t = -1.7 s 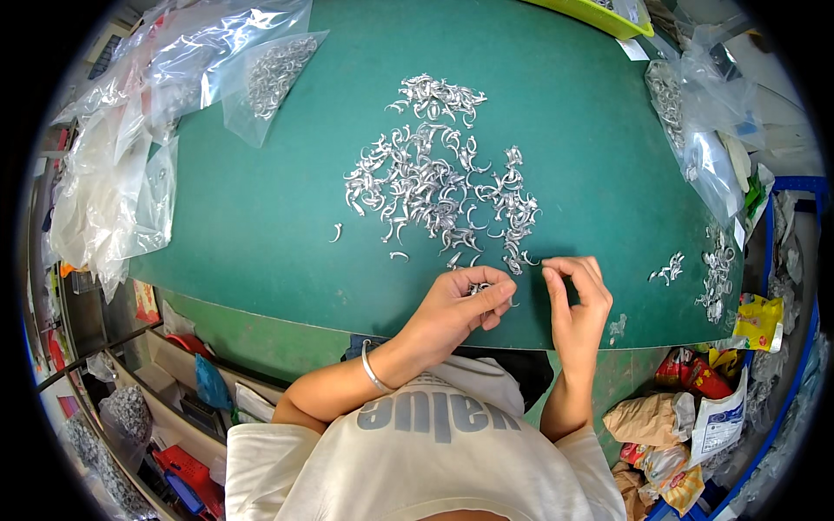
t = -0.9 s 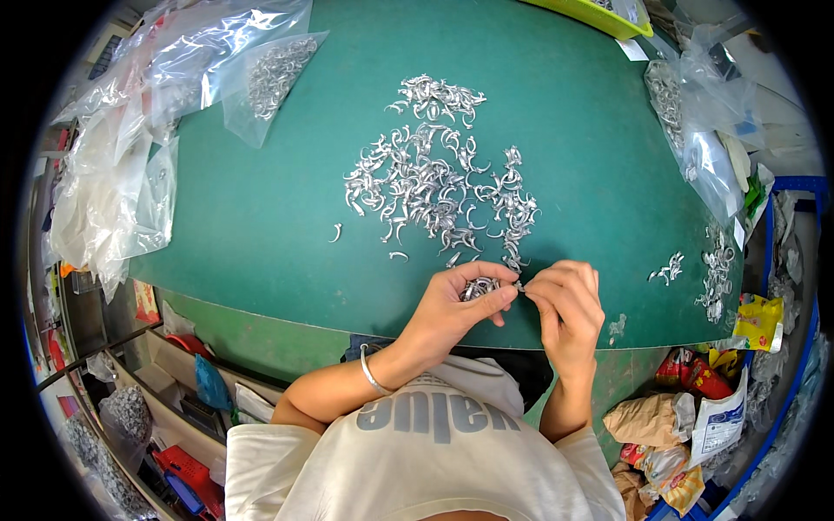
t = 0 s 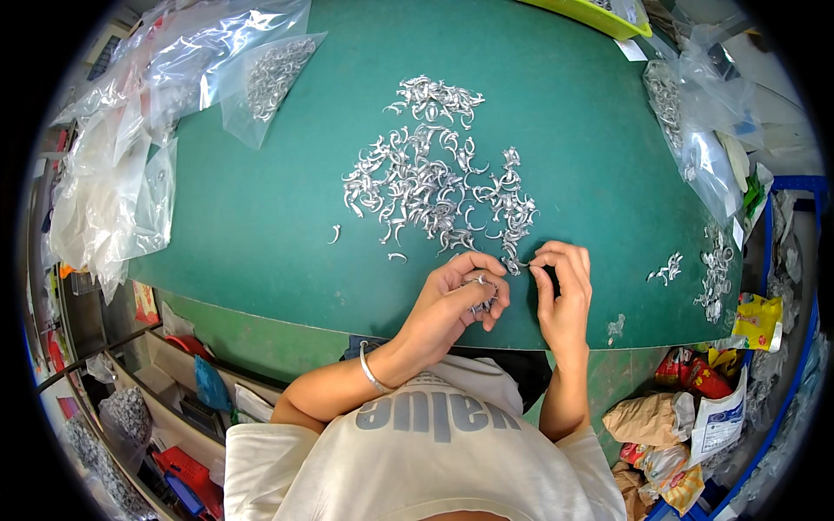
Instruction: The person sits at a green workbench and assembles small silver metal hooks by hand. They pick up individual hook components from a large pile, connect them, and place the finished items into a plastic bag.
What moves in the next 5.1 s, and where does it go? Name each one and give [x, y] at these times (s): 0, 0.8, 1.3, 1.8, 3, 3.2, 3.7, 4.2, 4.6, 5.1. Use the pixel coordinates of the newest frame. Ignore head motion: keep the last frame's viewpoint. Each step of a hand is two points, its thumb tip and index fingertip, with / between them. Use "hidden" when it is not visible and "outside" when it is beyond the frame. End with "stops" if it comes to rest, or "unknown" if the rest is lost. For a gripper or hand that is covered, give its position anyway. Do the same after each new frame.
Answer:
first handful of silver hooks: [482, 303] [475, 288] [484, 306] [481, 309] [242, 127] [262, 118] hidden hidden hidden hidden
small silver hook: [523, 264] [522, 287] [516, 301] [467, 279] hidden hidden hidden hidden hidden hidden
small silver hook: hidden hidden hidden hidden hidden hidden hidden hidden [538, 253] [488, 333]
left hand: [490, 288]/[499, 284] [509, 288]/[511, 284] [505, 292]/[513, 296] [478, 285]/[487, 297] [236, 117]/[246, 99] [258, 102]/[272, 89] [252, 55]/[266, 50] [260, 120]/[261, 114] [309, 156]/[296, 134] [477, 338]/[485, 324]
right hand: [531, 270]/[535, 260] [524, 292]/[534, 282] [520, 300]/[522, 302] [513, 286]/[522, 270] [515, 273]/[523, 264] [516, 271]/[524, 263] [520, 265]/[526, 258] [530, 255]/[534, 257] [540, 266]/[543, 262] [488, 342]/[497, 320]

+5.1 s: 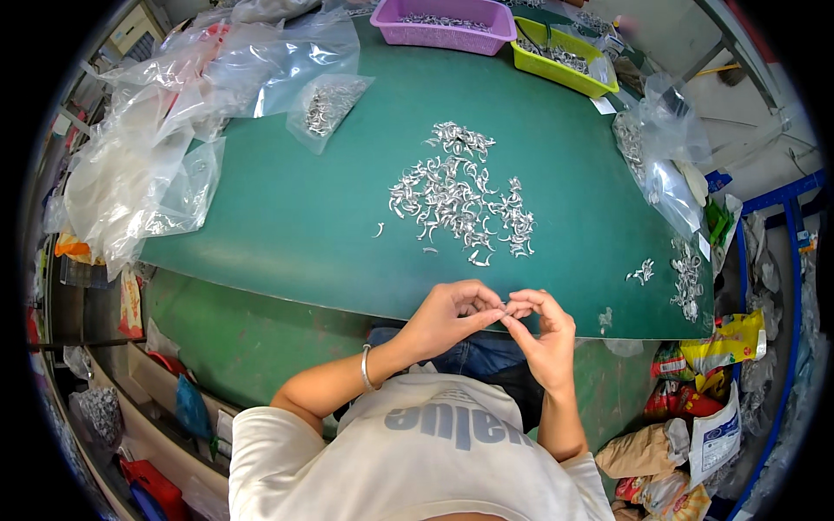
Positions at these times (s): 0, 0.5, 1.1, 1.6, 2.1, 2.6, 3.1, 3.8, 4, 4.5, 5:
small silver hook: hidden [529, 251] [514, 294] hidden hidden hidden hidden hidden hidden hidden hidden
small silver hook: hidden hidden hidden [520, 259] [506, 294] [505, 292] [512, 292] [497, 284] [478, 282] hidden hidden
left hand: [496, 314]/[501, 304] [495, 300]/[502, 301] [508, 288]/[509, 284] [495, 279]/[508, 275] [502, 298]/[514, 277] [499, 295]/[506, 283] [500, 290]/[505, 285] [491, 274]/[504, 276] [498, 287]/[504, 279] [509, 299]/[518, 286] [495, 272]/[504, 284]
right hand: [505, 318]/[511, 298] [537, 259]/[541, 253] [517, 299]/[520, 287] [528, 269]/[533, 261] [514, 293]/[518, 287] [512, 291]/[513, 283] [520, 289]/[520, 279] [529, 281]/[525, 274] [531, 283]/[528, 274] [525, 288]/[523, 273] [529, 266]/[533, 257]

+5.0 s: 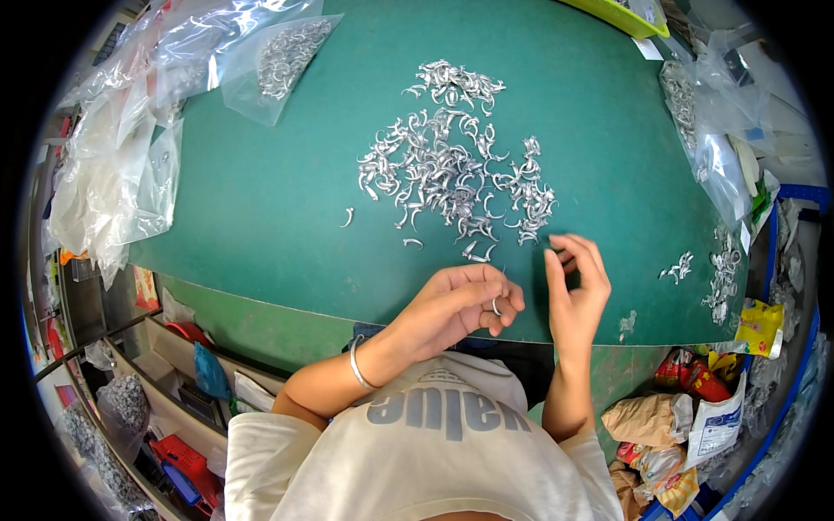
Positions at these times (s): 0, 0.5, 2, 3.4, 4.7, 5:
second handful of silver hooks: [495, 305] hidden [476, 289] [476, 285] [479, 291] [490, 312]
small silver hook: hidden [536, 250] [514, 296] hidden hidden hidden
left hand: [494, 280]/[506, 295] [487, 272]/[505, 286] [499, 295]/[506, 290] [492, 286]/[507, 288] [507, 302]/[514, 286] [499, 290]/[502, 306]
right hand: [544, 257]/[550, 246] [549, 256]/[555, 254] [536, 249]/[549, 236] [545, 243]/[547, 237] [521, 300]/[524, 293] [522, 298]/[526, 293]

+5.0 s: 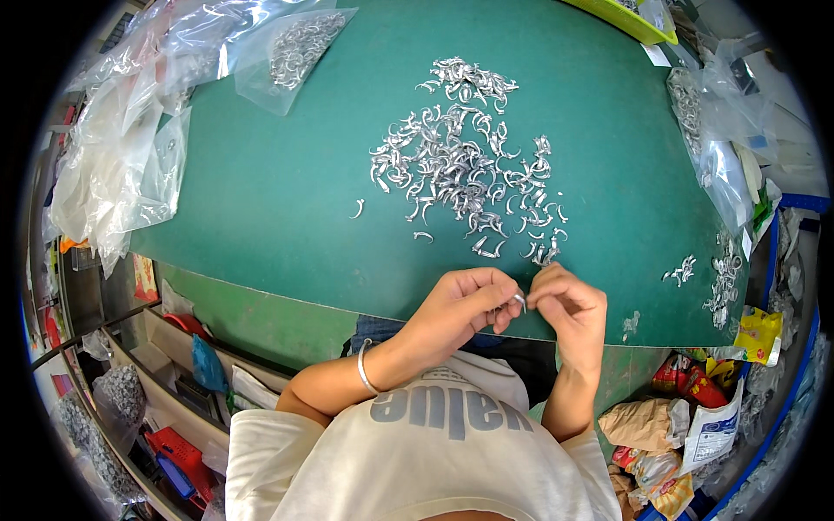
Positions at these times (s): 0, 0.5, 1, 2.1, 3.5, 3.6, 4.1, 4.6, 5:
second handful of silver hooks: [499, 307] [480, 305] [473, 300] [480, 300] stops
small silver hook: hidden hidden hidden hidden hidden hidden hidden [535, 278] [527, 301]
left hand: [509, 285]/[512, 302] [493, 272]/[506, 297] [487, 261]/[512, 275] [518, 310]/[517, 301] [509, 293]/[518, 293] [508, 292]/[517, 292] [507, 293]/[517, 293] [515, 294]/[523, 279] [516, 305]/[522, 295]
right hand: [531, 295]/[534, 290] [543, 237]/[546, 230] [538, 236]/[542, 235] [520, 315]/[534, 301] [591, 266]/[593, 249] [560, 265]/[560, 247] [568, 265]/[572, 254] [541, 289]/[546, 280] [536, 305]/[542, 298]

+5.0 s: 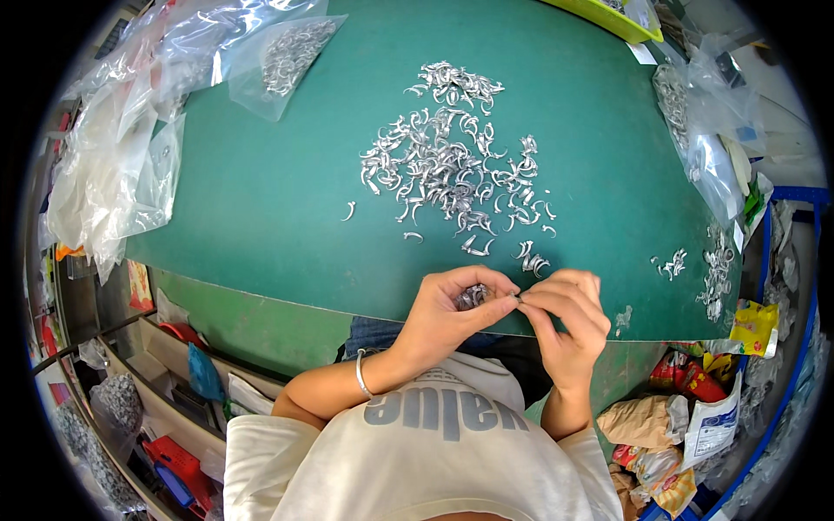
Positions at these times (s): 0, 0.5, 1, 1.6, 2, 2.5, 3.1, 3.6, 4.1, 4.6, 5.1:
second handful of silver hooks: [473, 297] [476, 314] [469, 287] [467, 298] [470, 300] [473, 303] [479, 306] [482, 309] [486, 311] [480, 299] [479, 317]
small silver hook: [517, 297] [485, 305] hidden hidden hidden hidden hidden hidden hidden hidden hidden
small silver hook: hidden [536, 270] [542, 270] [517, 296] [508, 295] hidden hidden hidden hidden hidden hidden
small silver hook: hidden hidden hidden hidden [537, 270] [537, 270] [520, 308] [514, 312] hidden hidden hidden
small silver hook: hidden hidden hidden hidden hidden [531, 263] [531, 263] [531, 263] [527, 262] [515, 298] hidden
left hand: [506, 301]/[512, 291] [483, 291]/[485, 303] [495, 282]/[511, 288] [507, 301]/[512, 286] [494, 281]/[510, 291] [484, 276]/[504, 279] [513, 310]/[518, 301] [505, 296]/[510, 315] [499, 292]/[515, 294] [515, 306]/[519, 296] [492, 287]/[495, 306]
right hand: [526, 301]/[531, 293] [538, 277]/[550, 266] [551, 271]/[555, 264] [513, 300]/[517, 289] [549, 281]/[555, 268] [554, 288]/[560, 279] [521, 314]/[530, 303] [517, 314]/[523, 304] [538, 271]/[543, 264] [520, 305]/[523, 302] [534, 257]/[533, 241]

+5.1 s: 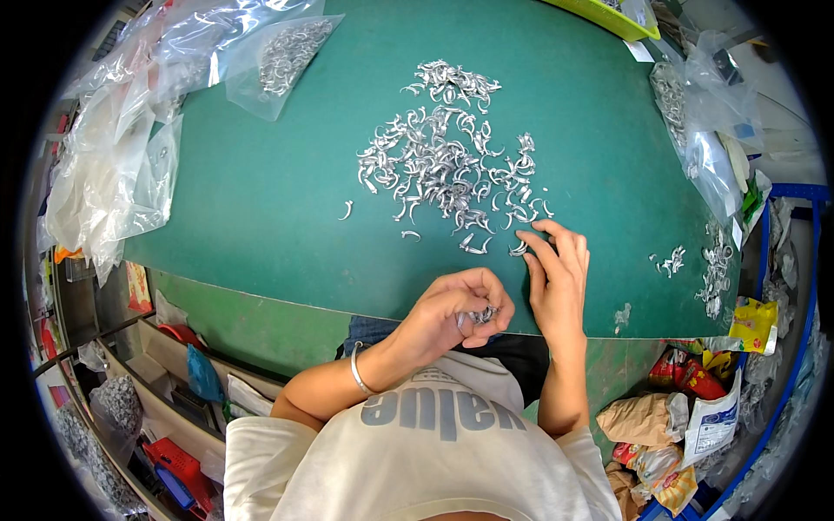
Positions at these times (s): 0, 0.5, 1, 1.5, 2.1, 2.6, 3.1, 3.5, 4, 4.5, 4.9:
second handful of silver hooks: [478, 315] [474, 289] [475, 286] [476, 284] [481, 296] [484, 299] [477, 303] [473, 306] [472, 292] [480, 305] [479, 305]
small silver hook: [520, 246] [526, 269] [513, 299] hidden hidden hidden hidden hidden hidden hidden hidden
small silver hook: hidden [533, 253] [533, 253] [532, 265] [521, 300] [524, 303] [647, 252] stops
small silver hook: hidden [515, 248] [515, 248] [515, 248] [515, 248] [515, 248] [515, 248] [512, 246] [510, 288] [496, 293] hidden
small silver hook: hidden hidden hidden hidden hidden hidden hidden hidden [548, 214] [548, 214] [544, 243]
left hand: [491, 286]/[494, 304] [502, 288]/[515, 279] [502, 291]/[506, 298] [498, 292]/[506, 282] [510, 298]/[514, 294] [512, 303]/[515, 304] [492, 276]/[504, 287] [487, 270]/[504, 277] [507, 297]/[512, 283] [490, 278]/[500, 290] [488, 272]/[497, 293]
right hand: [532, 255]/[532, 239] [532, 282]/[536, 272] [519, 299]/[526, 290] [534, 276]/[539, 266] [520, 305]/[530, 294] [523, 308]/[531, 298] [644, 257]/[648, 253] [519, 257]/[525, 247] [514, 295]/[515, 288] [552, 231]/[560, 215] [543, 249]/[546, 238]

